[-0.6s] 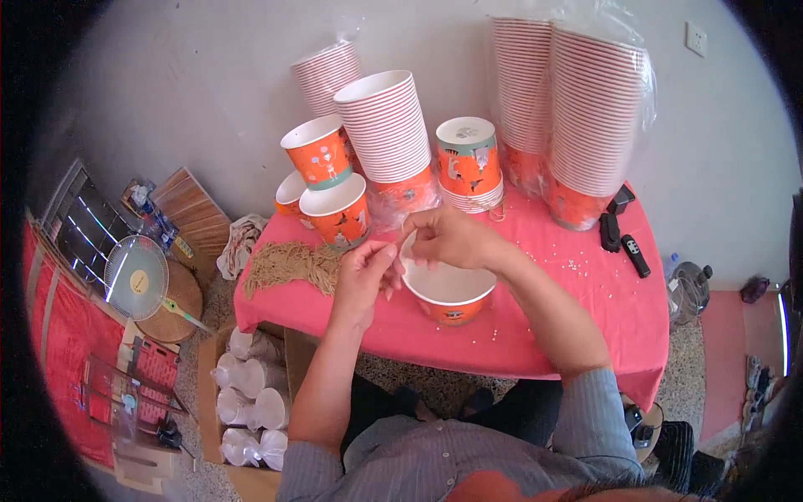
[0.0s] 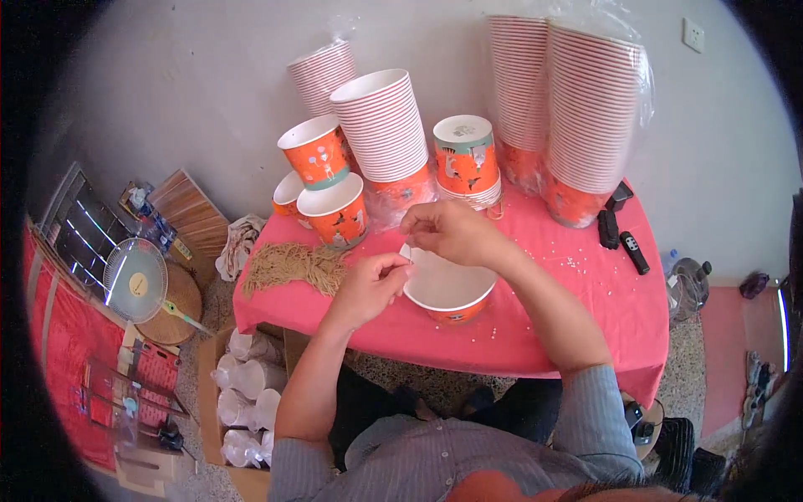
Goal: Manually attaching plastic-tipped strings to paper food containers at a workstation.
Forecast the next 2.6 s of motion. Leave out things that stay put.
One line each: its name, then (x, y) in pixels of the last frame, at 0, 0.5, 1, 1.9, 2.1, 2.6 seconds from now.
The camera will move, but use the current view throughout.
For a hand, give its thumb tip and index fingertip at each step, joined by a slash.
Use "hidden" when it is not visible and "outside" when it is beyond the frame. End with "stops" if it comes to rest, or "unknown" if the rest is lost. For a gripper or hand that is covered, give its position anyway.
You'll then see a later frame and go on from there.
left hand: (413, 270)/(418, 274) (401, 259)/(408, 268) (403, 258)/(409, 265) (407, 264)/(410, 271) (402, 262)/(407, 271) (400, 259)/(406, 268)
right hand: (415, 241)/(410, 231) (420, 266)/(419, 255) (427, 233)/(428, 231) (407, 255)/(403, 252) (413, 252)/(408, 249) (422, 261)/(418, 255)

